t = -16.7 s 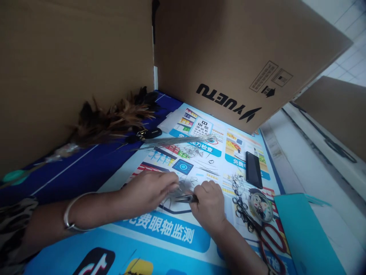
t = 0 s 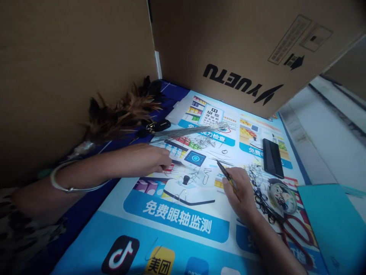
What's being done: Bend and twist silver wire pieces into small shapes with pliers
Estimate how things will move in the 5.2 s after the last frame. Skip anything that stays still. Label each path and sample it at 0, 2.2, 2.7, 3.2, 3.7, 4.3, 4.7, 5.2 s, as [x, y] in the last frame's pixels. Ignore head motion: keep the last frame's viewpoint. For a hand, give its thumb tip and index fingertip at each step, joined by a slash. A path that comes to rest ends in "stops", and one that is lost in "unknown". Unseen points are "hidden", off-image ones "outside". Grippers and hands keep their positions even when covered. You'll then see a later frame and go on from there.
yellow-handled pliers: [228, 176] [224, 185] [215, 171] [222, 172] [226, 174] [221, 175] [215, 177] [209, 182]
left hand: [164, 167]/[162, 172] [179, 174]/[180, 177] [182, 175]/[194, 176] [179, 176]/[193, 177] [179, 175]/[192, 178] [180, 175]/[193, 177] [179, 175]/[192, 177] [178, 173]/[193, 174]
right hand: [226, 180]/[224, 172] [227, 192]/[222, 177] [216, 175]/[212, 163] [227, 178]/[220, 165] [232, 180]/[224, 165] [228, 180]/[219, 167] [220, 182]/[213, 168] [216, 187]/[207, 174]

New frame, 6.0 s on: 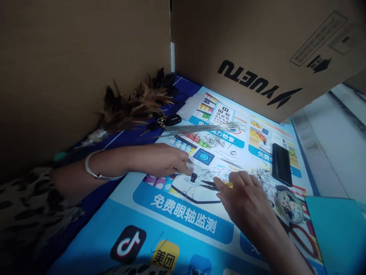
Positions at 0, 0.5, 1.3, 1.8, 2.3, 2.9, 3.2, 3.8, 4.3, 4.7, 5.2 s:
yellow-handled pliers: [217, 187] [212, 192] [191, 224] [201, 214] [198, 185] [180, 175] [220, 212] [221, 216] [221, 213] [223, 231] [227, 237]
short silver wire piece: [157, 241] [157, 241] [157, 241] hidden hidden hidden hidden hidden hidden [170, 225] [225, 208]
right hand: [224, 192]/[216, 179] [220, 195]/[212, 184] [197, 226]/[190, 213] [198, 222]/[196, 201] [195, 192]/[198, 179] [170, 184]/[176, 170] [215, 218]/[213, 201] [218, 228]/[218, 205] [217, 222]/[217, 202] [223, 237]/[219, 215] [231, 214]/[225, 207]

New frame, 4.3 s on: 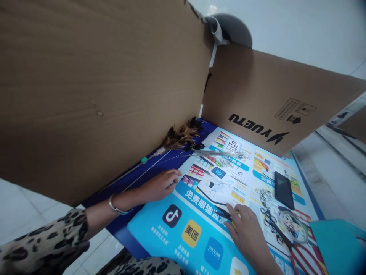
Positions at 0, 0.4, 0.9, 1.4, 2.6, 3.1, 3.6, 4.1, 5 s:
yellow-handled pliers: [230, 216] [231, 217] [234, 222] [234, 222] [235, 216] [248, 203] [256, 186] [252, 186] [249, 187]
short silver wire piece: hidden [203, 194] [232, 192] [243, 188] [236, 174] [244, 164] [239, 170] [237, 173] [236, 175]
left hand: [175, 183]/[178, 184] [203, 188]/[199, 190] [237, 188]/[230, 193] [246, 186]/[242, 189] [239, 172]/[234, 175] [246, 163]/[240, 167] [243, 163]/[236, 168] [239, 168]/[235, 171] [241, 170]/[236, 174]
right hand: [227, 221]/[227, 205] [231, 218]/[228, 204] [235, 196]/[232, 195] [246, 192]/[243, 197] [236, 227]/[235, 217] [245, 209]/[246, 199] [248, 188]/[257, 180] [245, 190]/[254, 181] [245, 191]/[249, 183]

